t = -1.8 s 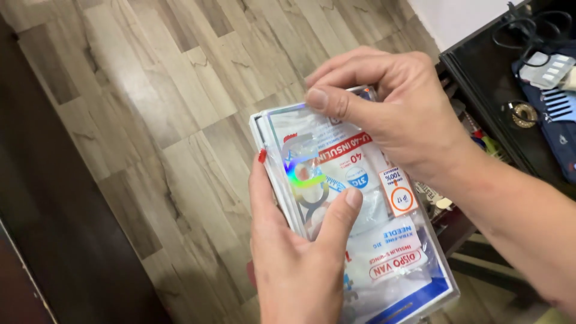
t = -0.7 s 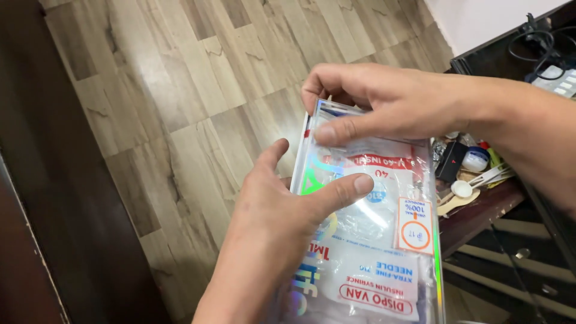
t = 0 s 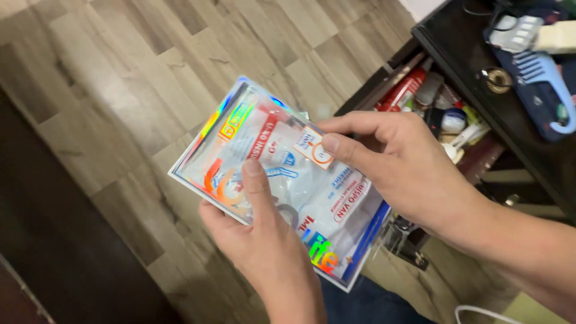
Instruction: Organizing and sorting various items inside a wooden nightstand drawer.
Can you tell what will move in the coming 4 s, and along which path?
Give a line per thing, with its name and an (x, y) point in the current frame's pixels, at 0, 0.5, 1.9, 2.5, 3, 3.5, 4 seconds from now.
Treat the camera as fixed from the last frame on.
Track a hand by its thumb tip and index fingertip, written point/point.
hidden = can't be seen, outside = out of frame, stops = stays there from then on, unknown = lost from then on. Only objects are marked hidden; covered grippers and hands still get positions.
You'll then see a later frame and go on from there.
clear-lidded box with syringe packet: (284, 184) (265, 173) (400, 283) (345, 243) (349, 188) (387, 146) (442, 161)
left hand: (245, 165)/(234, 166) (232, 152)/(213, 146) (339, 299)/(325, 305) (298, 263)/(276, 266) (303, 207)/(285, 209) (334, 173)/(333, 172) (394, 134)/(380, 141)
right hand: (325, 145)/(311, 133) (308, 139)/(296, 115) (361, 292)/(352, 284) (392, 188)/(387, 172) (398, 124)/(397, 100) (414, 133)/(416, 120) (475, 160)/(454, 163)

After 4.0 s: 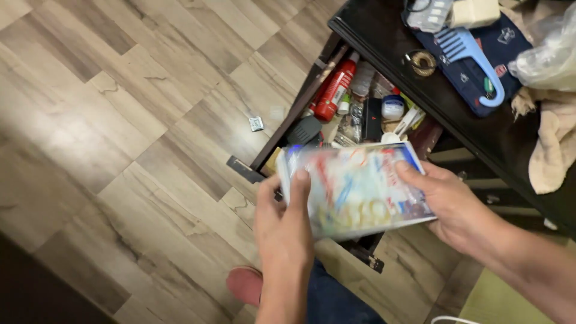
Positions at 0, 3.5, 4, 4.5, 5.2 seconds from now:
clear-lidded box with syringe packet: (356, 189) (486, 118) stops
thin pink cosmetic pencil: hidden (311, 147) (425, 115) (505, 96) hidden
left hand: (296, 174)/(291, 177) (329, 164)/(327, 156) (399, 219)/(385, 196) unknown
right hand: (400, 167)/(385, 170) (395, 112)/(392, 106) (419, 135)/(409, 136) (497, 109)/(484, 112) (542, 88)/(565, 54)

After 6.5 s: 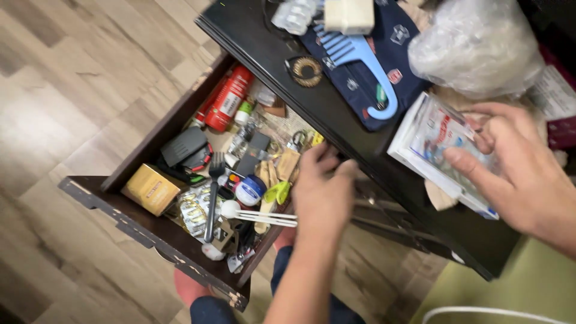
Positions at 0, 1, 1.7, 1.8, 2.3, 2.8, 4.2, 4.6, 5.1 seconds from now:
clear-lidded box with syringe packet: (445, 153) (277, 134) stops
thin pink cosmetic pencil: hidden hidden (197, 204) (192, 173) (152, 144) (142, 123) hidden hidden hidden
white measuring spoons: (254, 215) (254, 215) (208, 235) (191, 250) (150, 210) (142, 209) (138, 160) (111, 187) (139, 163)
gray trimmer comb attachment: (183, 147) (183, 147) (183, 147) (183, 147) (183, 147) (183, 147) (183, 147) (146, 145) (141, 207)
left hand: (349, 164)/(320, 147) (51, 224)/(45, 204) (144, 225)/(166, 214) (122, 237)/(145, 226) (78, 214)/(90, 202) (74, 209)/(79, 194) (83, 161)/(83, 156) (42, 175)/(59, 165) (58, 168)/(71, 159)
right hand: (441, 167)/(470, 148) (183, 214)/(194, 205) (180, 227)/(198, 231) (179, 209)/(190, 207) (146, 169)/(150, 162) (138, 113)/(139, 116) (141, 142)/(144, 132) (133, 155)/(127, 140) (141, 194)/(152, 195)

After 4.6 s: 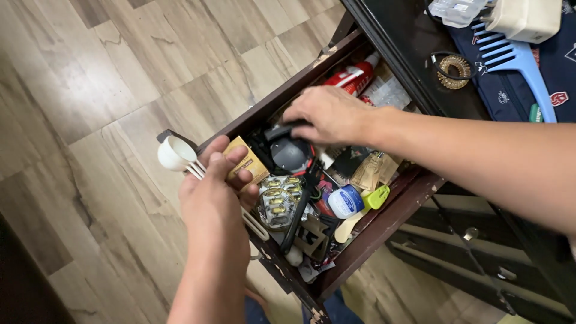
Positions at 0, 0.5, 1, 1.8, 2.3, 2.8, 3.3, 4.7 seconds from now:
white measuring spoons: (198, 171) (222, 149) (226, 156) (253, 127) (280, 106) (313, 98) (314, 96) (246, 167)
gray trimmer comb attachment: (286, 130) (298, 207) (294, 196) stops
white and green tube: (371, 139) (371, 139) (371, 139) (333, 99) (326, 81) (327, 68) (315, 74) (315, 74)
red bottle: (353, 79) (353, 79) (353, 79) (353, 79) (353, 79) (341, 81) (345, 78) (308, 98)
left hand: (213, 153)/(222, 141) (238, 146)/(242, 136) (247, 158)/(250, 141) (270, 133)/(269, 119) (301, 114)/(307, 109) (314, 110)/(311, 109) (312, 98)/(308, 102) (271, 154)/(288, 176)
right hand: (293, 141)/(285, 120) (306, 192)/(307, 193) (307, 139)/(300, 129) (338, 103)/(338, 91) (329, 72)/(329, 89) (323, 63)/(343, 72) (344, 81)/(338, 84) (346, 129)/(333, 133)

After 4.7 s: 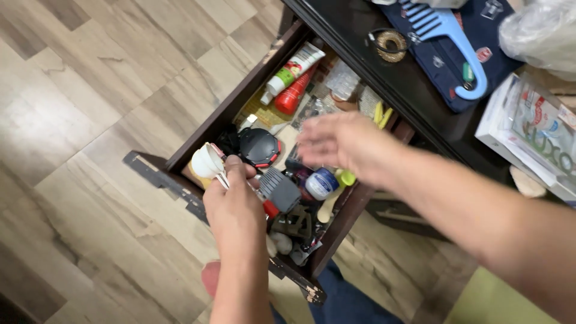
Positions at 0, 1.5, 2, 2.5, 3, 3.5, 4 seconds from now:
white measuring spoons: (219, 173) (183, 229) (180, 231) (129, 262) (113, 259) (106, 243) (174, 193)
green boAt earbuds box: hidden hidden (375, 6) outside (248, 175) (231, 157) (202, 184)
silver pill blister pack: (342, 80) (342, 80) (342, 80) (342, 80) (342, 80) (342, 80) (299, 105)
left hand: (238, 158)/(258, 177) (205, 214)/(217, 214) (199, 220)/(210, 218) (168, 243)/(144, 248) (149, 254)/(113, 256) (126, 241)/(98, 241) (198, 197)/(188, 208)
right hand: (310, 126)/(301, 130) (297, 166)/(292, 151) unknown

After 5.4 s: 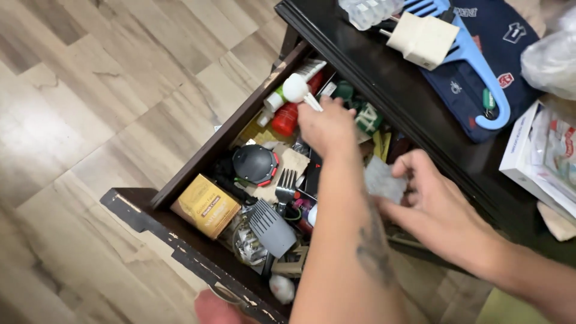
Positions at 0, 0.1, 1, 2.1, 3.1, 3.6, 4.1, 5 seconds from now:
thin pink cosmetic pencil: hidden hidden hidden hidden (444, 111) (346, 230) (346, 226) hidden
white measuring spoons: (306, 96) (299, 99) (283, 220) (328, 221) (415, 151) (334, 262) (335, 247) (335, 247)
green boAt earbuds box: (357, 110) (349, 103) (337, 141) stops
silver pill blister pack: (385, 182) (372, 170) (387, 162) (387, 162) (387, 162) (387, 162) hidden hidden
flat wooden spoon: (298, 298) (298, 298) (298, 298) (298, 298) (287, 249) (283, 231) (247, 214) (329, 211)
left hand: (326, 96)/(320, 94) (318, 105)/(312, 95) (286, 181)/(297, 184) (291, 293)/(282, 260) (350, 258)/(319, 237) (276, 229)/(273, 226) (253, 212)/(237, 215) (328, 286)/(324, 255)
right hand: (376, 202)/(390, 180) (363, 194)/(394, 173) (301, 213)/(300, 233) (362, 192)/(347, 183) (417, 155)/(402, 156) (361, 217)/(345, 215) (345, 202)/(334, 188) (346, 203)/(331, 195)

